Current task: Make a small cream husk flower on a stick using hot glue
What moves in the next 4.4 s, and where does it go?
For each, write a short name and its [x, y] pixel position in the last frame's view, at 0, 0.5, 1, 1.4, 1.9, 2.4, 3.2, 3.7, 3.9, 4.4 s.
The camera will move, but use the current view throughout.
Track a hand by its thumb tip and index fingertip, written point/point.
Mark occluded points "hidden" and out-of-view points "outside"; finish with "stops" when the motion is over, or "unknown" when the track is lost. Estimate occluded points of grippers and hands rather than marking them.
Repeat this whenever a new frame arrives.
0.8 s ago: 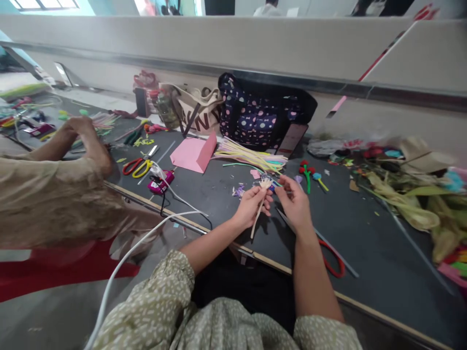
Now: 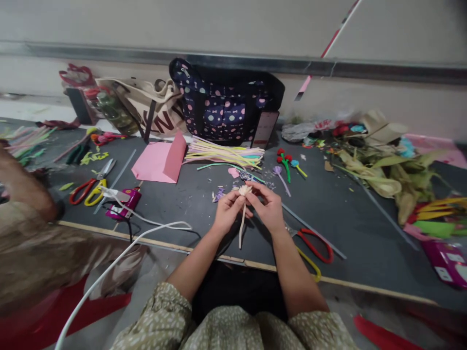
cream flower on a stem: [244, 193] [246, 194] [248, 196] [246, 194] [246, 195] [242, 193] [192, 190] [148, 199] [142, 197] [147, 197]
green-handled pliers: [77, 151] [77, 151] [77, 151] [77, 151] [77, 151] [77, 151] [77, 151] [77, 151] [77, 151] [157, 171]
left hand: [247, 198]/[246, 199] [248, 198]/[245, 203] [249, 199]/[247, 205] [248, 199]/[245, 204] [247, 199]/[249, 203] [246, 196]/[246, 199] [195, 196]/[204, 197] [152, 204]/[165, 205] [144, 202]/[157, 204] [148, 203]/[163, 204]
right hand: [248, 195]/[246, 185] [260, 188]/[256, 189] [266, 185]/[263, 191] [251, 196]/[253, 180] [249, 197]/[247, 187] [256, 192]/[251, 184] [212, 193]/[208, 194] unknown

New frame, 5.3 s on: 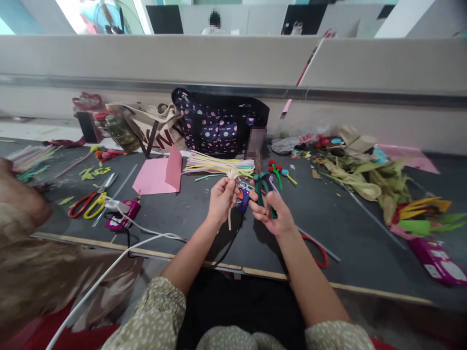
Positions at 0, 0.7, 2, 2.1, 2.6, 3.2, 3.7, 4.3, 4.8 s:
cream flower on a stem: [233, 177] [221, 175] [229, 182] [230, 183] [257, 195] [239, 182] [235, 179] [223, 174] [234, 179]
green-handled pliers: [260, 183] [263, 192] [272, 199] [269, 200] [277, 188] [291, 239] [309, 246] [344, 217] [320, 191]
scissors with red and yellow handles: [309, 246] [309, 246] [309, 246] [309, 246] [309, 246] [286, 241] [294, 240] [321, 213] [310, 201]
left hand: [235, 180]/[237, 184] [224, 176]/[230, 177] [227, 185]/[230, 186] [230, 186]/[233, 188] [257, 199]/[254, 205] [241, 187]/[239, 190] [238, 185]/[234, 188] [229, 180]/[225, 183] [238, 185]/[234, 187]
right hand: [266, 191]/[253, 187] [253, 196]/[250, 194] [263, 206]/[265, 190] [262, 207]/[264, 192] [261, 196]/[267, 183] [290, 246]/[288, 230] [312, 257]/[307, 240] [337, 226]/[340, 213] [306, 198]/[310, 190]

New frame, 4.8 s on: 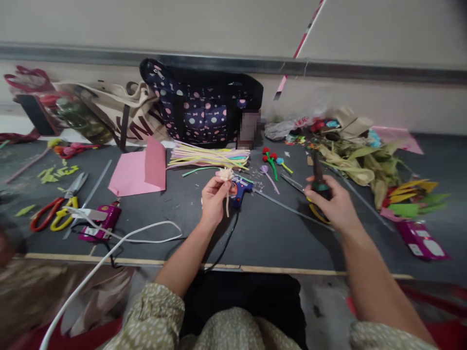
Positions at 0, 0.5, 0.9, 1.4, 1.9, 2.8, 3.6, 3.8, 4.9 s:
cream flower on a stem: [226, 176] [243, 185] [243, 186] [229, 179] [244, 195] [224, 183] [215, 177] [215, 179] [228, 189]
green-handled pliers: [319, 183] [260, 176] [256, 182] [258, 183] [272, 181] [271, 172] [249, 191] [249, 191] [266, 199]
left hand: [231, 183]/[227, 185] [247, 193]/[243, 195] [244, 191]/[244, 180] [229, 179]/[233, 182] [260, 204]/[250, 194] [228, 183]/[233, 177] [210, 178]/[214, 170] [211, 179]/[215, 170] [224, 189]/[231, 187]
right hand: [304, 192]/[308, 182] [246, 187]/[251, 177] [246, 191]/[248, 181] [250, 188]/[247, 177] [270, 178]/[267, 169] [270, 181]/[258, 172] [254, 204]/[243, 180] [255, 205]/[243, 181] [276, 208]/[258, 188]

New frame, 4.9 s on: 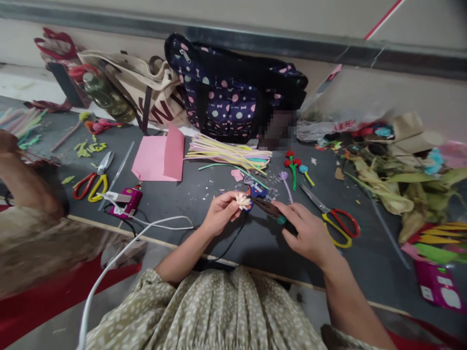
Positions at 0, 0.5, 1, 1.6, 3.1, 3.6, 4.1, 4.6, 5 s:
cream flower on a stem: [242, 201] [241, 209] [241, 213] [243, 218] [239, 213] stops
green-handled pliers: [278, 215] [280, 218] [285, 221] [286, 225] [281, 233] [284, 232] [286, 232] stops
left hand: [239, 203]/[245, 197] [236, 209]/[243, 204] [235, 214]/[243, 207] [238, 217]/[244, 213] [234, 217]/[238, 208] [237, 219]/[240, 208] stops
right hand: [286, 225]/[273, 203] [289, 225]/[276, 205] [297, 225]/[279, 208] [305, 229]/[286, 203] [293, 258]/[283, 240] [302, 254]/[290, 241] [303, 253]/[292, 241] [310, 246]/[295, 238] [311, 244]/[294, 237]

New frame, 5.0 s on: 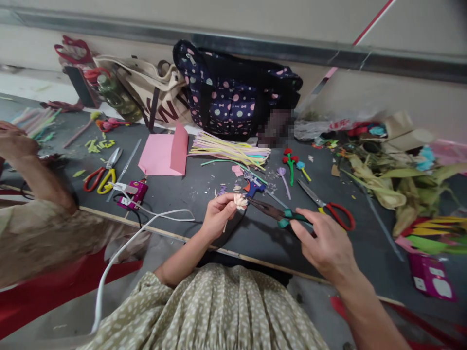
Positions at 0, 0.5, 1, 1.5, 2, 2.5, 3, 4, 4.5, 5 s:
cream flower on a stem: [240, 202] [232, 195] [233, 196] [234, 201] [237, 204] [237, 206] [238, 205] [238, 196] [241, 200] [244, 205]
green-handled pliers: [283, 217] [288, 214] [276, 223] [272, 221] [272, 223] [275, 225] [275, 223] [277, 220] [278, 221] [281, 223]
left hand: [236, 203]/[241, 199] [228, 197]/[233, 193] [230, 200]/[234, 191] [231, 205]/[234, 195] [234, 209]/[235, 198] [234, 211]/[236, 200] [234, 210]/[235, 201] [234, 200]/[233, 187] [239, 204]/[238, 191] [241, 207]/[242, 196]
right hand: [305, 230]/[289, 223] [292, 234]/[287, 221] [276, 243]/[271, 235] [282, 240]/[272, 229] [283, 241]/[273, 232] [285, 239]/[277, 232] [285, 235]/[279, 230] [286, 239]/[277, 228] [289, 240]/[279, 231] [293, 242]/[283, 234]

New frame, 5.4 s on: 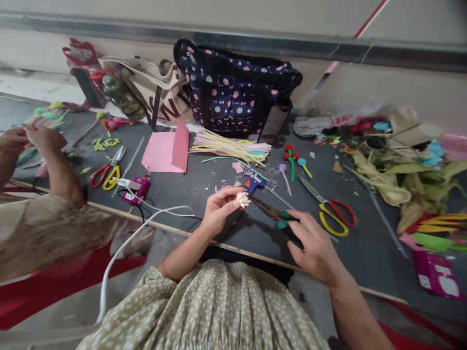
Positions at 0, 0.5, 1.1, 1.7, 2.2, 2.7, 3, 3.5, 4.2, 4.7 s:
left hand: [240, 203]/[241, 191] [242, 204]/[243, 191] [241, 203]/[241, 190] [239, 203]/[236, 193] [235, 203]/[231, 195] [237, 207]/[234, 198] [236, 206]/[234, 190] [241, 208]/[238, 192] [241, 211]/[236, 197] [242, 212]/[237, 199]

